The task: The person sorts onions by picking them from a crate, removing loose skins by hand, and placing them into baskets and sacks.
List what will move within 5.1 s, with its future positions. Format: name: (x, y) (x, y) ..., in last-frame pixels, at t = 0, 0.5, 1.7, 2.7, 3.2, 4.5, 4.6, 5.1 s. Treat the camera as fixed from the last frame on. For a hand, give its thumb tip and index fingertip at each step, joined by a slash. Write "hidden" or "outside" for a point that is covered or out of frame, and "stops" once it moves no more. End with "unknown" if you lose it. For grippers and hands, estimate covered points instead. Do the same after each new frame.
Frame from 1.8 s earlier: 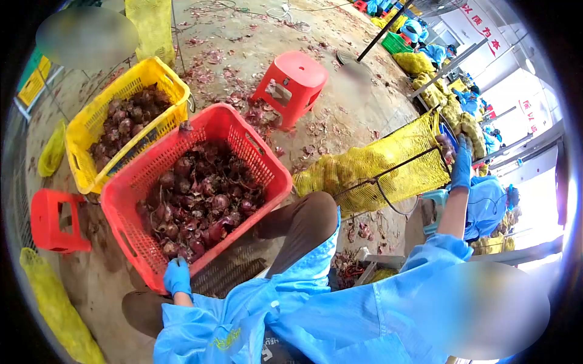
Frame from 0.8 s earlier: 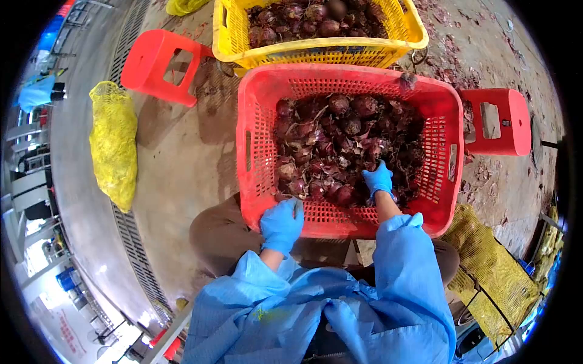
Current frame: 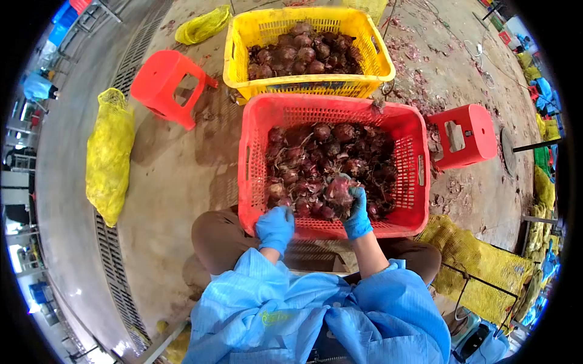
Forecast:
red onion with flaky skin: (341, 192) (436, 191) (378, 196) (527, 300) hidden hidden hidden hidden
left hand: (291, 211)/(285, 213) (292, 212)/(285, 213) (302, 185)/(297, 173) (348, 188)/(342, 170) (296, 198)/(286, 185) (288, 211)/(283, 209) stops
right hand: (353, 188)/(341, 179) (451, 197)/(441, 177) (376, 204)/(388, 181) (523, 292)/(529, 296) unknown

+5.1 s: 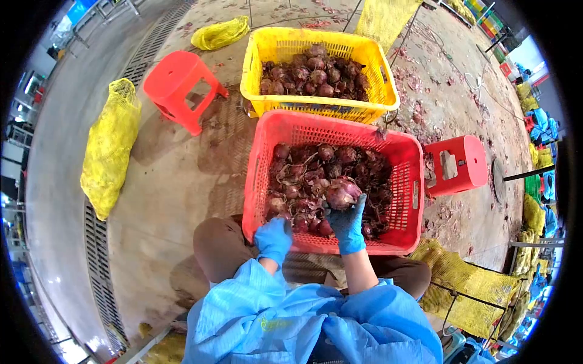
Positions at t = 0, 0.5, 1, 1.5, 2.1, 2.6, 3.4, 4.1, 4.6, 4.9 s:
red onion with loose skin: (342, 194) (324, 205) (319, 210) (322, 219) (332, 218) (329, 220) (348, 219) (517, 328) hidden hidden
left hand: (289, 223)/(282, 224) (329, 225)/(318, 191) (321, 220)/(315, 196) (306, 209)/(319, 206) (313, 214)/(322, 202) (317, 217)/(320, 204) (296, 215)/(299, 204) (297, 227)/(289, 220) stops
right hand: (367, 196)/(340, 184) (335, 204)/(343, 193) (338, 216)/(336, 202) (326, 232)/(336, 205) (346, 225)/(332, 209) (341, 231)/(335, 207) (365, 226)/(343, 212) (518, 321)/(520, 322) (479, 242)/(484, 229) (355, 229)/(354, 225)

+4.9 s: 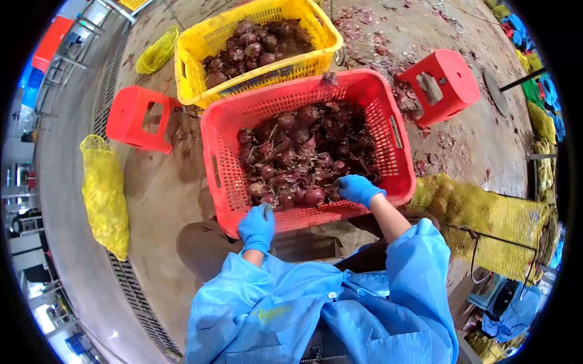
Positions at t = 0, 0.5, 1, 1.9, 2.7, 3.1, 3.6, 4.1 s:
smooth red onion: (313, 196) (305, 190) (486, 162) hidden hidden hidden hidden hidden
large dark red onion: hidden hidden hidden hidden (243, 154) (252, 142) (273, 149) (269, 150)
left hand: (268, 206)/(264, 207) (269, 207)/(266, 209) (270, 207)/(265, 212) (216, 156)/(192, 143) (215, 160)/(200, 148) stops
right hand: (337, 191)/(336, 186) (302, 192)/(302, 182) (500, 176)/(490, 152) (406, 150)/(398, 129) (247, 162)/(241, 146) (257, 155)/(256, 133) (289, 144)/(258, 144) (280, 139)/(261, 140)

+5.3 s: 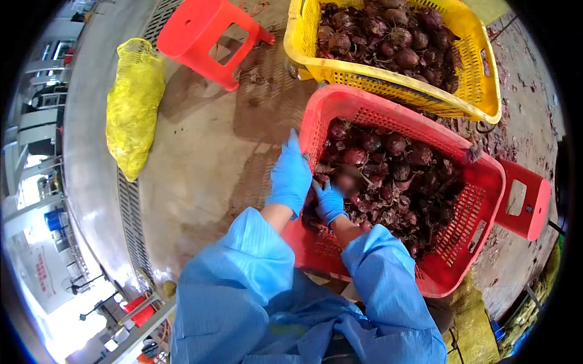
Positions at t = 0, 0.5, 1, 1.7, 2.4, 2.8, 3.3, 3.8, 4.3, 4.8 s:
brownish red onion: (319, 189) (361, 197) (431, 274) hidden hidden hidden hidden hidden hidden hidden
large pinkish red onion: hidden hidden hidden hidden (336, 211) (365, 227) (327, 215) (346, 250) outside hidden
shiny red onion: (364, 227) (364, 227) (364, 227) (364, 227) (364, 227) (364, 228) (364, 229) (387, 255) hidden hidden
left hand: (305, 157)/(289, 131) (304, 156)/(291, 131) (305, 152)/(293, 128) (323, 202)/(332, 186) (339, 224)/(335, 198) (362, 246)/(370, 204) (299, 205)/(337, 198) (318, 256)/(346, 225) outside (370, 268)/(388, 248)
right hand: (321, 200)/(315, 179) (369, 201)/(351, 198) (424, 262)/(432, 259) (482, 339)/(489, 333) (400, 255)/(401, 242) (352, 232)/(360, 213) (363, 240)/(361, 216) (410, 262)/(378, 236) unknown

